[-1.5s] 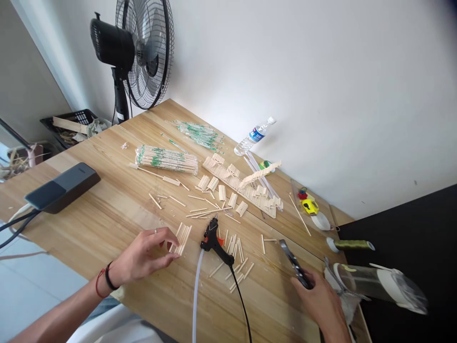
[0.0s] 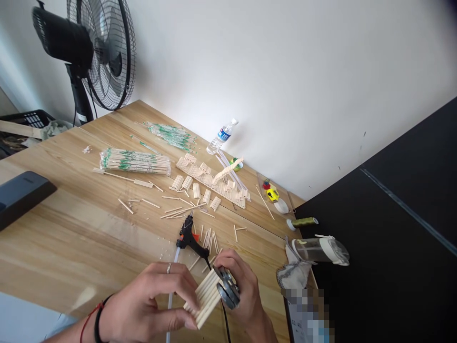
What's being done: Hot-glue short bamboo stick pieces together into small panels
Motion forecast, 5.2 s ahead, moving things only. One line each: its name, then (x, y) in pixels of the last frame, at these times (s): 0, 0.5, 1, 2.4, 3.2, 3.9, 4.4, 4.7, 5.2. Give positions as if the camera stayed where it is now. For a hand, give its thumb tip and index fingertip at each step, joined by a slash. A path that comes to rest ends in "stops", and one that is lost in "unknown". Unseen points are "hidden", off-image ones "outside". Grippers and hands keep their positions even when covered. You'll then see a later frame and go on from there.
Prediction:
small bamboo stick panel: (205, 298) (207, 290) (192, 250) (193, 223) (194, 224) (195, 232) stops
black hot glue gun: (189, 237) (189, 237) (189, 237) (210, 231) (253, 235) stops
black cutting pliers: (228, 287) (228, 278) (258, 242) (257, 255) stops
left hand: (200, 325)/(200, 322) (201, 320)/(199, 313) (186, 267)/(186, 269) (185, 235)/(189, 235) (188, 236)/(190, 233) (186, 243)/(197, 222) (183, 246)/(199, 221) (185, 249)/(198, 221) (187, 247)/(196, 221)
right hand: (219, 274)/(216, 274) (218, 268)/(220, 278) (251, 241)/(254, 247) (221, 243)/(219, 237) (219, 238)/(223, 219) (189, 246)/(198, 219) (189, 251)/(197, 222) (189, 250)/(196, 221) (191, 248)/(196, 221)

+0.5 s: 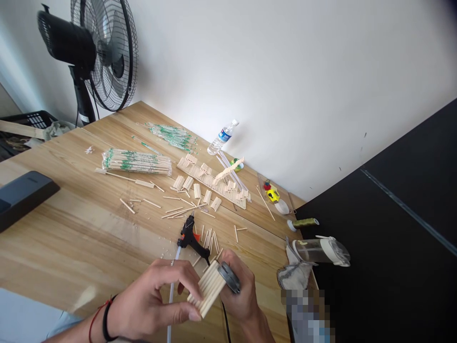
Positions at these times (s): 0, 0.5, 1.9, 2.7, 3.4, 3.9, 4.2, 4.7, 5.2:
small bamboo stick panel: (208, 289) (193, 249) (194, 223) (195, 224) (196, 231) stops
black hot glue gun: (190, 237) (190, 237) (211, 231) (254, 236) stops
black cutting pliers: (229, 277) (259, 242) (258, 256) stops
left hand: (202, 317)/(201, 311) (187, 266)/(188, 267) (187, 234)/(190, 234) (190, 235)/(191, 232) (188, 242)/(199, 222) (184, 245)/(200, 221) (186, 248)/(199, 221) (188, 247)/(197, 221) (190, 246)/(198, 222)
right hand: (219, 267)/(221, 278) (252, 241)/(255, 247) (222, 243)/(219, 237) (220, 237)/(224, 219) (190, 245)/(199, 219) stops

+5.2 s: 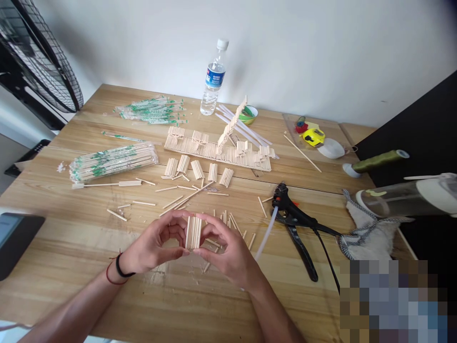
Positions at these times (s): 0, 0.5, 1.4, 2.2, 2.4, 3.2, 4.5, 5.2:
left hand: (189, 253)/(193, 218) (189, 250)/(194, 215) (189, 243)/(193, 211) (182, 223)/(177, 216) (181, 221)/(180, 219) (181, 221)/(180, 219) (182, 222)/(182, 221) (184, 230)/(184, 220)
right hand: (194, 251)/(193, 215) (194, 250)/(194, 215) (195, 242)/(196, 207) (198, 234)/(195, 234) (201, 231)/(199, 233) (205, 227)/(204, 227) (208, 223)/(207, 228) (208, 222)/(208, 228)

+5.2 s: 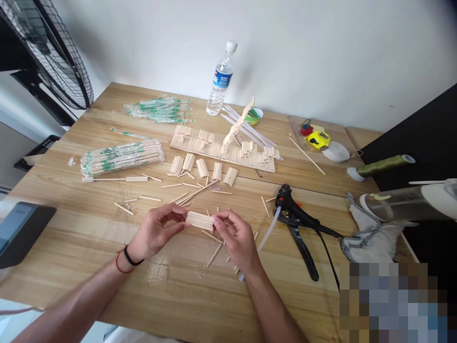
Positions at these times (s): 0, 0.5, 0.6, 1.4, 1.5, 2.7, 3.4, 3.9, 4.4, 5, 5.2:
small bamboo stick panel: (200, 221) (200, 220) (199, 219) (195, 217) (195, 217) (192, 221) (188, 223) (187, 220) (186, 217) (187, 213) (186, 217)
black hot glue gun: (289, 206) (289, 206) (289, 206) (289, 206) (289, 206) (289, 206) (284, 208) (286, 199) (274, 206) (234, 233) (234, 237)
left hand: (189, 225)/(189, 215) (190, 223)/(189, 214) (189, 222)/(190, 211) (186, 214)/(186, 205) (186, 215)/(186, 205) (196, 241)/(195, 204) (190, 238)/(195, 211) (187, 235)/(189, 206) (188, 231)/(191, 202) (187, 228)/(193, 199) (179, 234)/(194, 204)
right hand: (213, 218)/(212, 223) (213, 217)/(212, 225) (213, 217)/(212, 225) (204, 223)/(203, 228) (204, 224)/(202, 230) (196, 231)/(196, 239) (274, 203)/(275, 198) (289, 206)/(289, 198) (260, 209)/(259, 219) (228, 240)/(223, 223) (228, 244)/(223, 225)

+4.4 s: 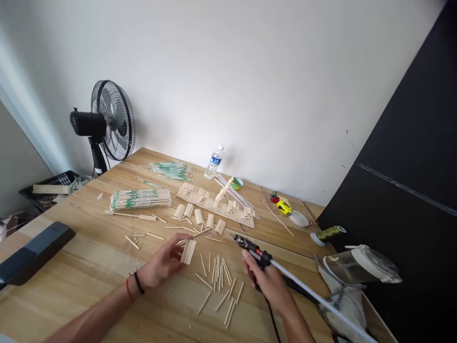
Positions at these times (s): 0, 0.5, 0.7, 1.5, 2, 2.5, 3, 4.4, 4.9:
black hot glue gun: (254, 252) (225, 273) (225, 277) (222, 278) (221, 278) (221, 278) (220, 278) hidden hidden
left hand: (188, 265)/(193, 239) (188, 260)/(196, 236) (181, 266)/(197, 240) (177, 271)/(200, 246) (178, 270)/(200, 246) (178, 270)/(201, 246) (178, 269)/(200, 246) (182, 268)/(198, 243) (181, 268)/(199, 243)
right hand: (244, 251)/(245, 264) (220, 277)/(216, 266) (220, 281)/(216, 268) unknown

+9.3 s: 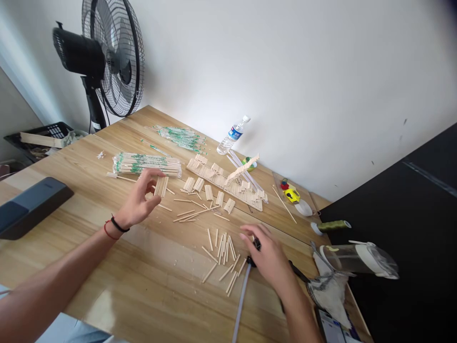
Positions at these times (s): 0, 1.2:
small bamboo stick panel: (161, 188) (175, 204)
left hand: (159, 197)/(167, 178) (176, 215)/(180, 195)
right hand: (244, 233)/(241, 230) (189, 214)/(188, 215)

